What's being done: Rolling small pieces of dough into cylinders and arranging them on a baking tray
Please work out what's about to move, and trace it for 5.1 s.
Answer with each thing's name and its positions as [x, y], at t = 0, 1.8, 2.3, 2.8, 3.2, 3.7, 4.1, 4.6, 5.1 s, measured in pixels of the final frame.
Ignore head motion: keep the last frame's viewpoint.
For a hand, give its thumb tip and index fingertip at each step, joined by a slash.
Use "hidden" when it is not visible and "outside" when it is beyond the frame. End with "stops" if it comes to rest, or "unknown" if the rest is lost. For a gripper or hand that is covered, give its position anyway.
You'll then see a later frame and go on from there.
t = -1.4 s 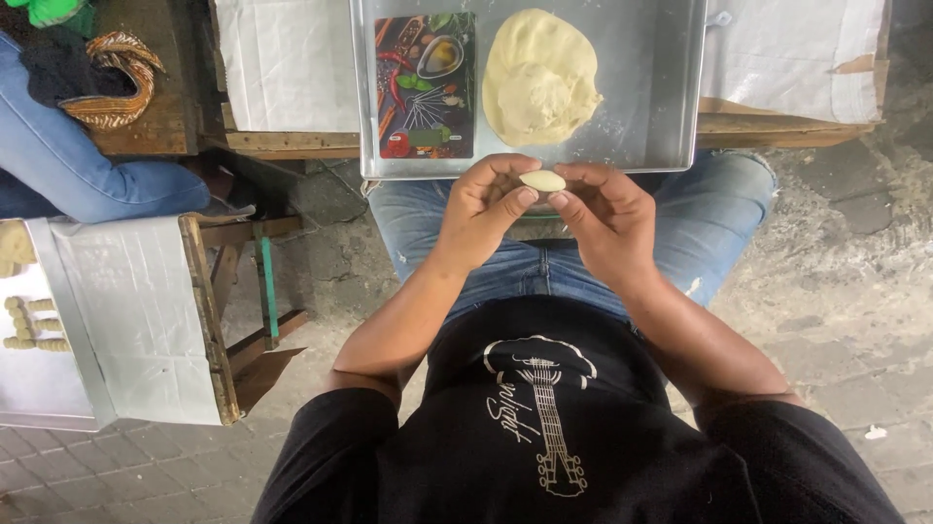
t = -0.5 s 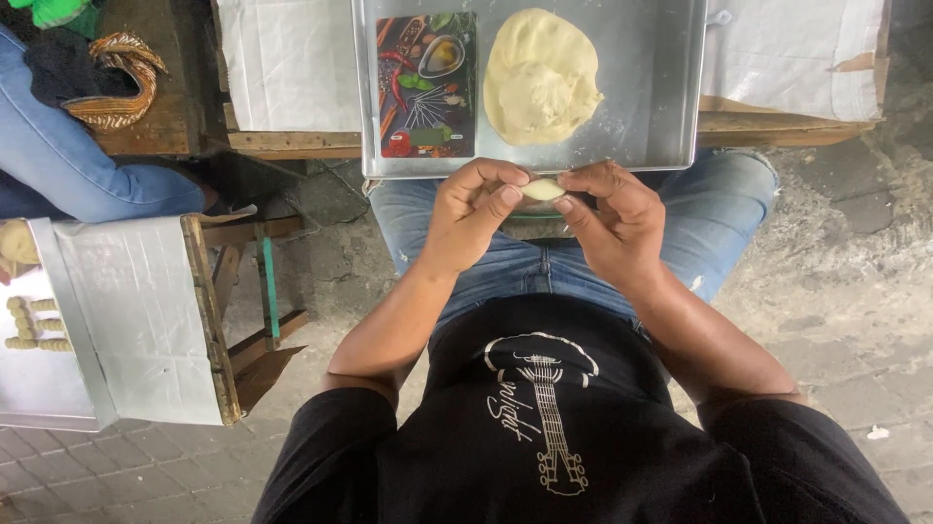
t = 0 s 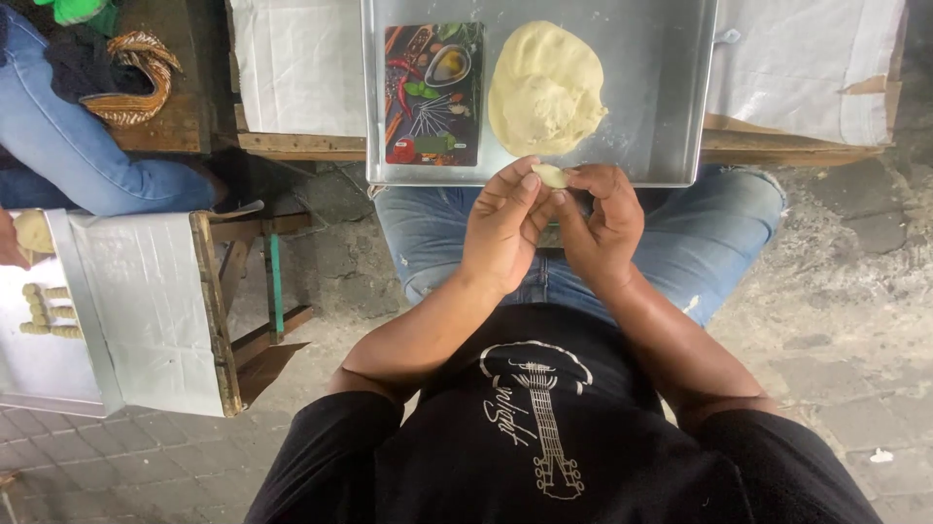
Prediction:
right hand: [559, 188]/[573, 172] [635, 205]/[644, 187] [634, 202]/[641, 185] [633, 202]/[640, 184] [633, 204]/[637, 186] [632, 201]/[637, 185] [630, 201]/[635, 186] [612, 189]/[619, 196] [545, 144]/[557, 109]

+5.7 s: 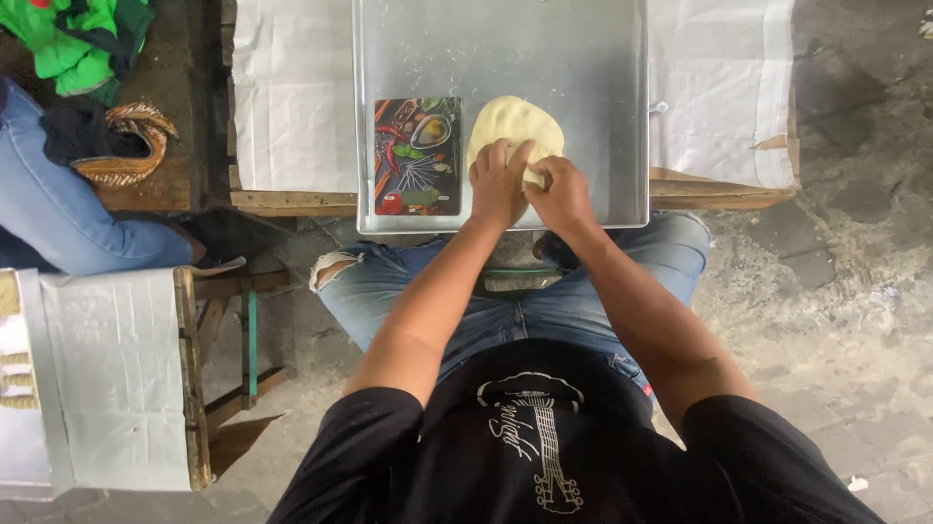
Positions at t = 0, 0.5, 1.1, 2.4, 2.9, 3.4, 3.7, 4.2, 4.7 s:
small dough piece: hidden hidden [544, 217] [564, 219] [420, 166] [400, 136] [473, 185] [486, 243] [498, 265]
left hand: [529, 189]/[531, 145] [532, 176]/[539, 142] [537, 229]/[550, 198] [525, 222]/[540, 186] [413, 180]/[413, 145] [404, 136]/[404, 122] [469, 182]/[484, 174] [483, 242]/[492, 210] [493, 271]/[489, 211]
right hand: [530, 185]/[535, 169] [536, 199]/[534, 197] [556, 214]/[556, 208] [574, 225]/[575, 215] [542, 243]/[556, 259] [549, 266]/[541, 276] [546, 255]/[541, 259] [525, 241]/[523, 234] [496, 264]/[494, 253]

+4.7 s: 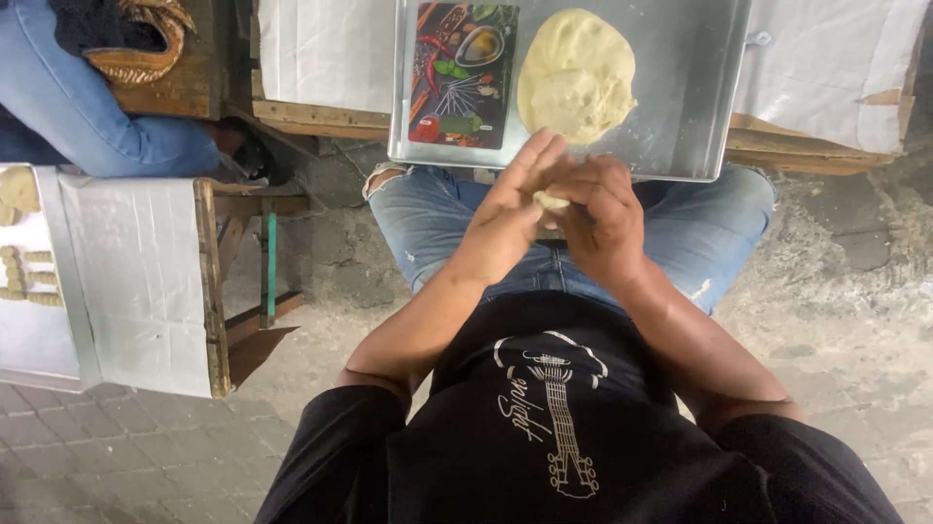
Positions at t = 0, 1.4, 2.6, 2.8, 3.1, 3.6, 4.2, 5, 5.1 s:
small dough piece: [550, 201] [567, 198] [582, 205] [582, 201] [589, 196] [582, 203] stops
left hand: [544, 208]/[546, 137] [569, 202]/[574, 177] [579, 212]/[585, 198] [575, 205]/[582, 198] [579, 212]/[578, 169] [570, 208]/[575, 181] stops
right hand: [547, 200]/[548, 187] [579, 191]/[560, 184] [593, 203]/[604, 189] [589, 206]/[587, 186] [594, 196]/[596, 180] [577, 218]/[588, 191] [588, 210]/[586, 187] [598, 198]/[591, 178] [592, 201]/[591, 178]

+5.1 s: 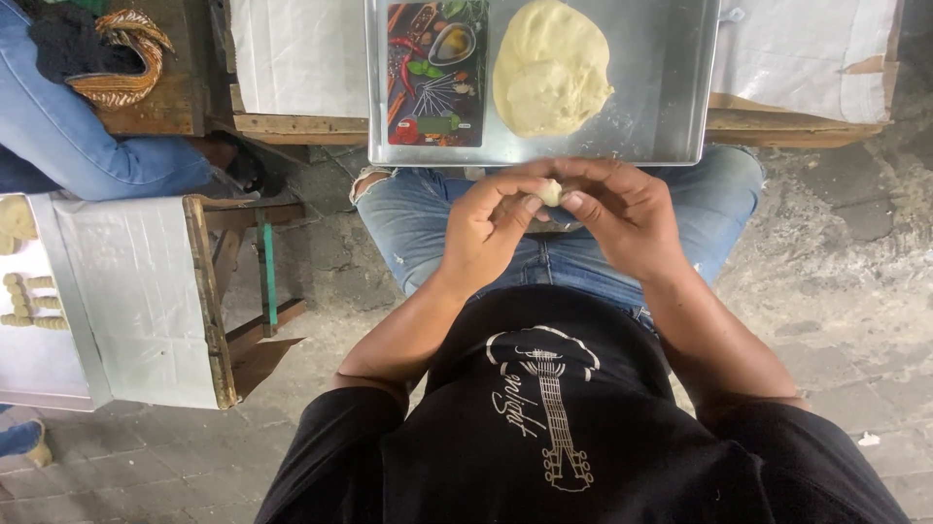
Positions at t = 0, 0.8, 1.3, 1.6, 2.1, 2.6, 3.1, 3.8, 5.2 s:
left hand: [537, 199]/[543, 181] [549, 209]/[550, 169] [543, 207]/[547, 188] [541, 205]/[551, 193] [540, 200]/[561, 188] [552, 256]/[540, 260] [402, 170]/[482, 107] [452, 181]/[522, 134] [452, 180]/[515, 138]
right hand: [564, 195]/[562, 171] [559, 202]/[556, 181] [567, 209]/[557, 172] [562, 219]/[559, 171] [551, 210]/[553, 186] [528, 264]/[503, 153] [447, 344]/[414, 210] [456, 315]/[437, 198] [447, 298]/[429, 182]

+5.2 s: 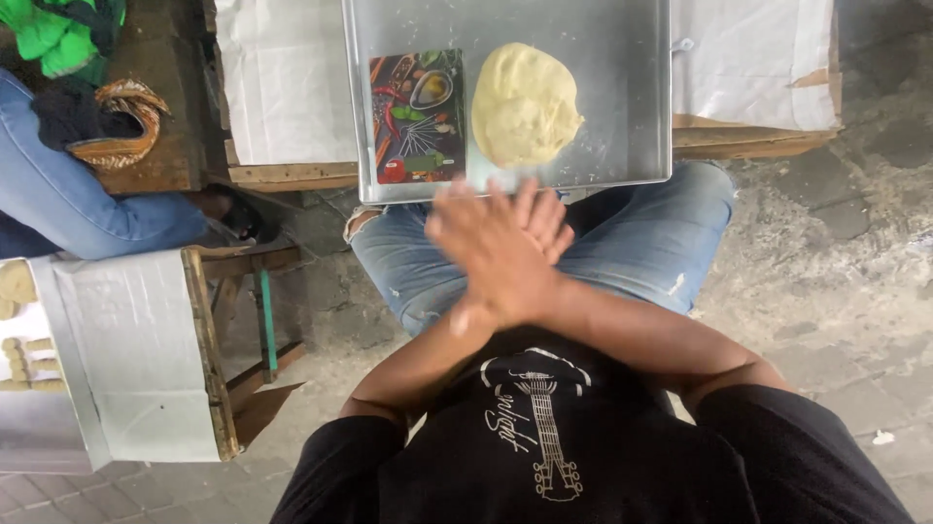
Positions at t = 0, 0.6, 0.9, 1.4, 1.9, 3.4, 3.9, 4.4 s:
small dough piece: hidden hidden hidden [503, 262] [523, 235] hidden [512, 230] [507, 220]
left hand: [447, 209]/[504, 166] [483, 212]/[530, 170] [433, 229]/[492, 158] [422, 233]/[476, 132] [428, 178]/[506, 107] [473, 219]/[512, 143] [445, 179]/[531, 116] [424, 161]/[530, 93]
right hand: [451, 320]/[426, 212] [473, 346]/[442, 240] [475, 338]/[446, 221] [533, 344]/[464, 169] [615, 221]/[532, 107] [515, 247]/[511, 119] [518, 215]/[563, 112] [510, 289]/[504, 197]

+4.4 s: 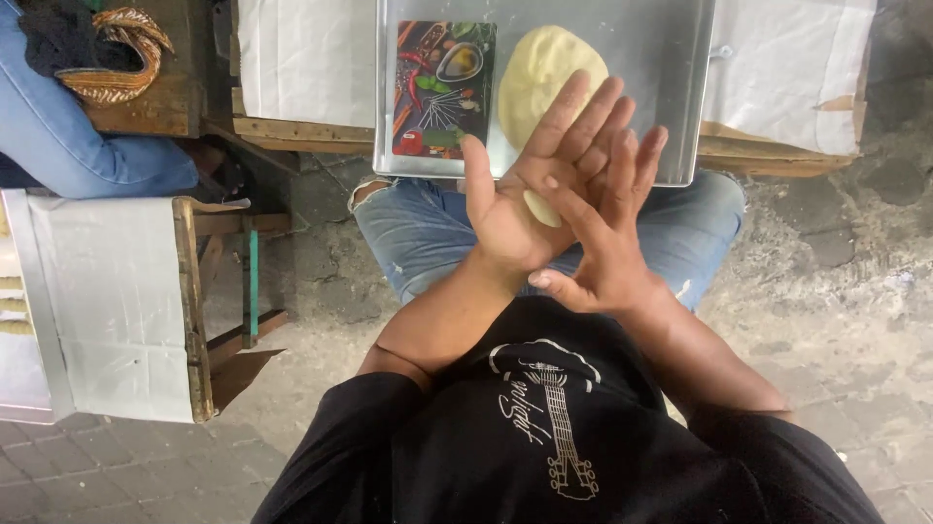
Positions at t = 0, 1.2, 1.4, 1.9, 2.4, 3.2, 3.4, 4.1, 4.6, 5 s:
right hand: [535, 278]/[542, 184] [529, 280]/[543, 161] [548, 254]/[563, 157] [525, 279]/[530, 172] [534, 281]/[547, 166] [532, 285]/[538, 165] [517, 294]/[518, 185] [522, 289]/[526, 167] [520, 289]/[522, 187] [563, 252]/[583, 136]

